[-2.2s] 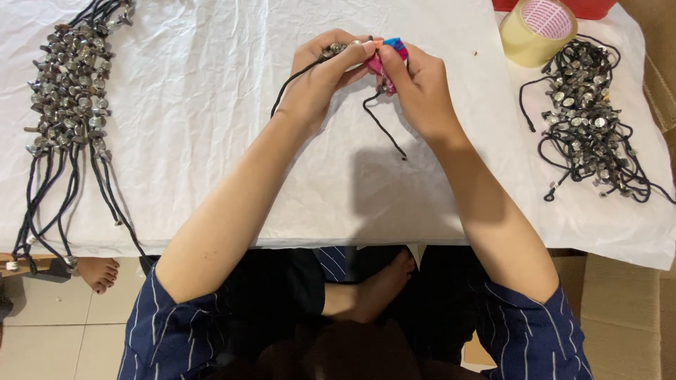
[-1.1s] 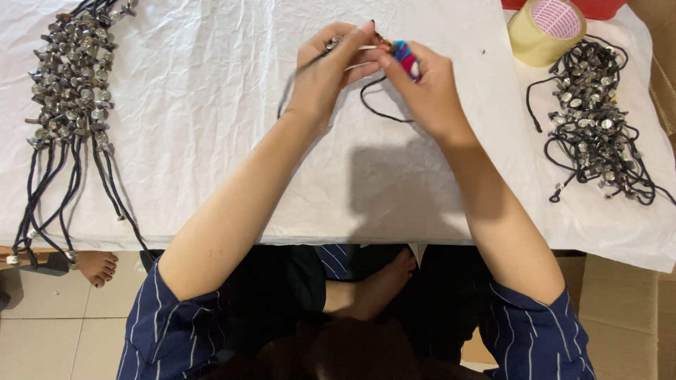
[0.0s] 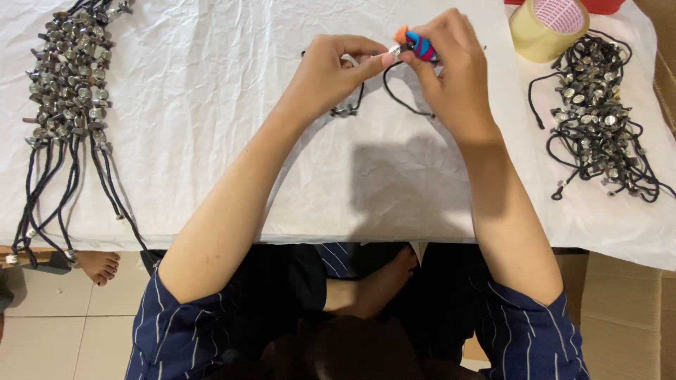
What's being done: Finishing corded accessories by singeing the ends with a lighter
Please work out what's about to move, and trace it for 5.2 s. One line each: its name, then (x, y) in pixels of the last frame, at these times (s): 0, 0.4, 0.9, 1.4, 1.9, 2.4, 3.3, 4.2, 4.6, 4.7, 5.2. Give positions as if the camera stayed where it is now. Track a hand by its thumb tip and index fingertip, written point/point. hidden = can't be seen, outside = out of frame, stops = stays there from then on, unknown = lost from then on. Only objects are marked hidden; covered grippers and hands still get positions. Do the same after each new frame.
pink and blue patterned cloth: (418, 45) (435, 27) (402, 42) (402, 67) (418, 51) (395, 65) (446, 31) (406, 58) (418, 54) (412, 58) (429, 35)
black cord necklace with silver beads: (361, 63) (358, 55) (360, 59) (358, 64) (365, 60) (358, 62) (355, 45) (359, 49) (367, 64) (364, 67) (361, 49)
left hand: (394, 56)/(392, 62) (382, 45)/(380, 53) (381, 51)/(385, 58) (385, 60)/(388, 67) (388, 59)/(389, 63) (376, 64)/(383, 65) (364, 32)/(362, 44) (381, 38)/(380, 47) (395, 75)/(392, 44) (400, 76)/(398, 54) (381, 52)/(377, 49)
right hand: (400, 47)/(403, 38) (428, 31)/(421, 40) (413, 38)/(393, 17) (384, 72)/(381, 57) (407, 41)/(406, 65) (379, 77)/(376, 46) (449, 16)/(430, 26) (389, 53)/(395, 77) (402, 49)/(403, 70) (399, 52)/(407, 75) (430, 33)/(411, 20)

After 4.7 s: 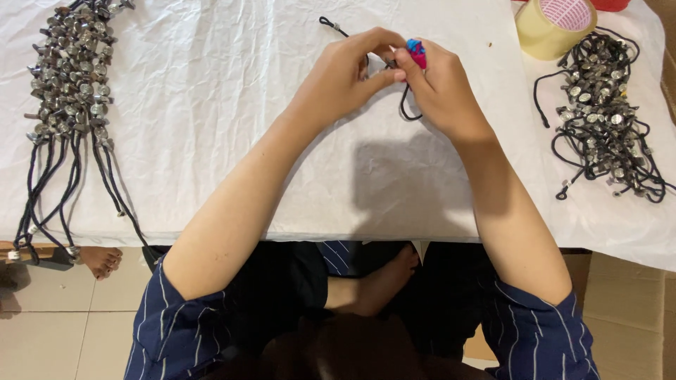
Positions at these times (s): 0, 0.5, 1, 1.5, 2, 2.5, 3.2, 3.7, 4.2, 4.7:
pink and blue patterned cloth: (416, 54) (433, 31) (413, 52) (458, 22) (415, 49) (457, 34) (498, 26) (463, 26) (392, 68) (461, 35)
black cord necklace with silver beads: (368, 63) (364, 45) (369, 53) (358, 30) (365, 48) (334, 18) (372, 69) (358, 65) (359, 70) (341, 38)
left hand: (404, 72)/(401, 49) (385, 47)/(381, 44) (395, 53)/(390, 51) (371, 32)/(368, 28) (390, 49)/(387, 46) (344, 6)/(329, 25) (396, 64)/(403, 69) (375, 57)/(390, 41) (372, 69)/(394, 30) (338, 46)/(365, 22)
right hand: (403, 48)/(410, 71) (434, 28)/(415, 15) (399, 48)/(403, 66) (474, 9)/(439, 13) (397, 42)/(406, 63) (437, 36)/(455, 48) (486, 2)/(486, 33) (460, 23)/outside (378, 75)/(377, 52) (459, 48)/(456, 46)

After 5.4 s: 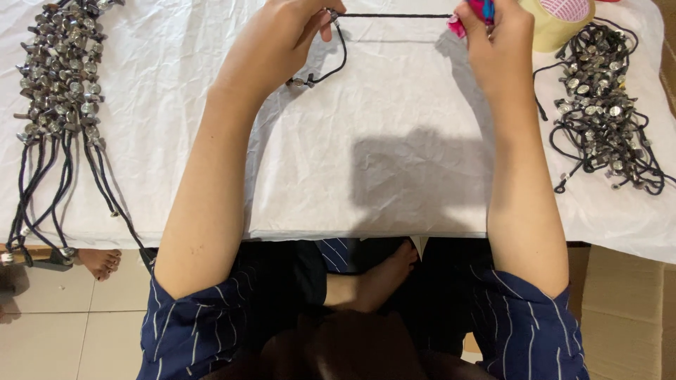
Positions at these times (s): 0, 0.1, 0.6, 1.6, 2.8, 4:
pink and blue patterned cloth: (474, 13) (470, 14) (425, 34) (407, 60) (400, 53) (402, 68)
black cord necklace with silver beads: (319, 26) (319, 28) (285, 61) (279, 67) (271, 73) hidden
left hand: (316, 16)/(337, 15) (299, 35)/(331, 27) (376, 62)/(373, 74) (385, 65)/(375, 69) (375, 55)/(377, 53) unknown
right hand: (461, 2)/(469, 20) (456, 2)/(459, 21) (408, 29)/(409, 28) (404, 58)/(391, 59) (379, 56)/(386, 34) (384, 68)/(376, 39)

